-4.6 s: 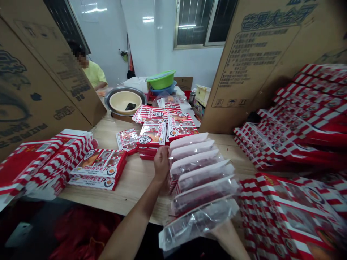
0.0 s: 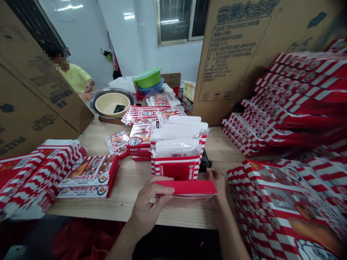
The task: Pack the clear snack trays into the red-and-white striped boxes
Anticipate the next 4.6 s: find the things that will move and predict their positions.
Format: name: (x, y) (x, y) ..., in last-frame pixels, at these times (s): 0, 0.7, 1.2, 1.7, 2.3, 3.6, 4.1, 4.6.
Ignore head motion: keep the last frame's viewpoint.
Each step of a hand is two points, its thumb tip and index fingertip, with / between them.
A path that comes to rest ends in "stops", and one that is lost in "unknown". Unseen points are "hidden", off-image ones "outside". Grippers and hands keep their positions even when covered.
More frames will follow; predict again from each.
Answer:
red-and-white striped snack box: (185, 194) (186, 199) (191, 197) (190, 195) (197, 195) (277, 239) (312, 223) (298, 201)
red-and-white striped snack box: (176, 165) (176, 165) (176, 165) (176, 165) (176, 165) (176, 165) (183, 174) (182, 178)
left hand: (169, 193)/(174, 192) (174, 197)/(179, 194) (169, 194)/(176, 192) (167, 197)/(176, 196) (178, 204)/(186, 203) (209, 214)/(224, 205) (173, 163)/(170, 149) (161, 179)/(152, 172)
right hand: (207, 165)/(206, 169) (206, 172)/(204, 175) (209, 168)/(207, 170) (202, 165)/(199, 169) (240, 206)/(242, 186) outside (304, 252)/(332, 235) (207, 191)/(212, 173)

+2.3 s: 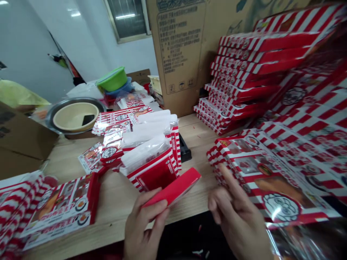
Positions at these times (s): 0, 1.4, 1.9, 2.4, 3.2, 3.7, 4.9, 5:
red-and-white striped snack box: (171, 194) (247, 202) (264, 181) (250, 168) stops
red-and-white striped snack box: (152, 169) (152, 169) (160, 174) (154, 181) (155, 192) (153, 195) (150, 196) (152, 193)
left hand: (158, 208)/(164, 205) (191, 204)/(198, 193) (150, 165)/(143, 152) (138, 188)/(122, 185) (134, 201)/(150, 211) (139, 203)/(154, 204) (141, 209)/(149, 200) (141, 206)/(149, 198)
right hand: (211, 188)/(212, 167) (341, 227)/(320, 204) (265, 206)/(277, 186) (183, 184)/(181, 165) (180, 185)/(175, 197) (166, 195)/(163, 194) (171, 202)/(161, 202) (191, 161)/(179, 161)

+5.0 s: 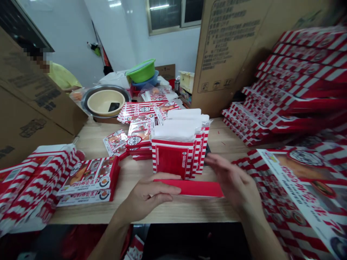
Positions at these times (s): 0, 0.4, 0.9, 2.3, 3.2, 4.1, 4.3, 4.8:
red-and-white striped snack box: (187, 189) (189, 187) (191, 186) (185, 183) (181, 182) (180, 180) (183, 182) (188, 186)
left hand: (172, 198)/(182, 192) (169, 191)/(175, 191) (173, 190)/(179, 191) (164, 181)/(170, 180) (161, 180)/(165, 178) (161, 180)/(164, 178) (162, 182)/(168, 181) (164, 183)/(174, 184)
right hand: (229, 167)/(211, 164) (206, 149)/(207, 154) (202, 147)/(204, 151) (203, 145)/(205, 144) (206, 140)/(206, 139) (199, 140)/(200, 135) (199, 139)/(199, 135) (198, 141)/(200, 138)

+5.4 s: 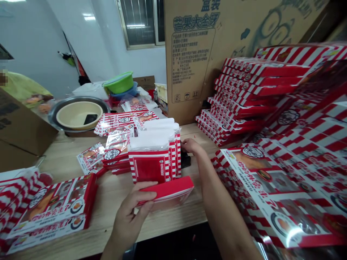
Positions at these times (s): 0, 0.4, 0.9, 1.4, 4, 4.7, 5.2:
red-and-white striped snack box: (165, 194) (164, 194) (164, 193) (166, 197) (242, 171) stops
red-and-white striped snack box: (150, 164) (150, 164) (150, 164) (150, 164) (160, 202) (159, 207) (161, 209)
left hand: (150, 199)/(156, 198) (149, 197)/(155, 195) (149, 198)/(155, 196) (151, 200)/(156, 198) (112, 213)/(129, 195) (137, 214)/(151, 222) (137, 215)/(146, 212)
right hand: (177, 146)/(179, 146) (179, 147)/(181, 149) (184, 151)/(184, 152) (186, 160)/(185, 163) (178, 211)/(173, 209) (178, 207)/(170, 210) (170, 209)/(165, 213)

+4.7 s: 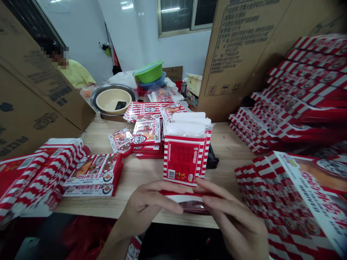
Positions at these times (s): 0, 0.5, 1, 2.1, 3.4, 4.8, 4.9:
red-and-white striped snack box: (184, 200) (185, 201) (186, 205) (192, 193) outside (334, 200) (334, 200)
red-and-white striped snack box: (184, 157) (184, 157) (184, 157) (184, 157) (184, 157) (192, 188) (191, 188)
left hand: (168, 200)/(184, 213) (165, 201)/(176, 201) (171, 222)/(179, 215) (178, 200)/(186, 199) outside (174, 177)/(182, 180) (176, 175)/(185, 181)
right hand: (209, 206)/(203, 207) (202, 207)/(198, 209) (208, 230)/(201, 225) (233, 178)/(228, 177) (220, 191)/(214, 183) (214, 194)/(219, 197) (211, 189)/(219, 195)

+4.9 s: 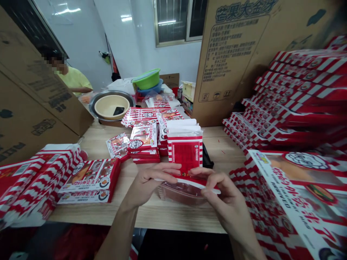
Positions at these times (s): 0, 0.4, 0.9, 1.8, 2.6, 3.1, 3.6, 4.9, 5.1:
red-and-white striped snack box: (184, 189) (185, 186) (187, 182) (186, 183) (189, 184) (191, 185) outside (343, 183) (343, 183)
red-and-white striped snack box: (185, 153) (185, 153) (185, 153) (185, 153) (185, 153) (185, 153) (185, 153) (193, 216) (192, 205)
left hand: (170, 177)/(177, 182) (168, 181)/(177, 175) (166, 182)/(176, 179) (170, 184)/(174, 180) (179, 189)/(183, 187) (180, 183)/(193, 168) outside (176, 207)/(178, 202) (160, 209)/(167, 203)
right hand: (202, 189)/(209, 195) (197, 183)/(194, 183) (199, 184)/(195, 183) (210, 165)/(209, 168) (207, 188)/(204, 198) (191, 188)/(197, 206) (282, 199)/(261, 175) (217, 203)/(217, 197) (220, 209)/(216, 208)

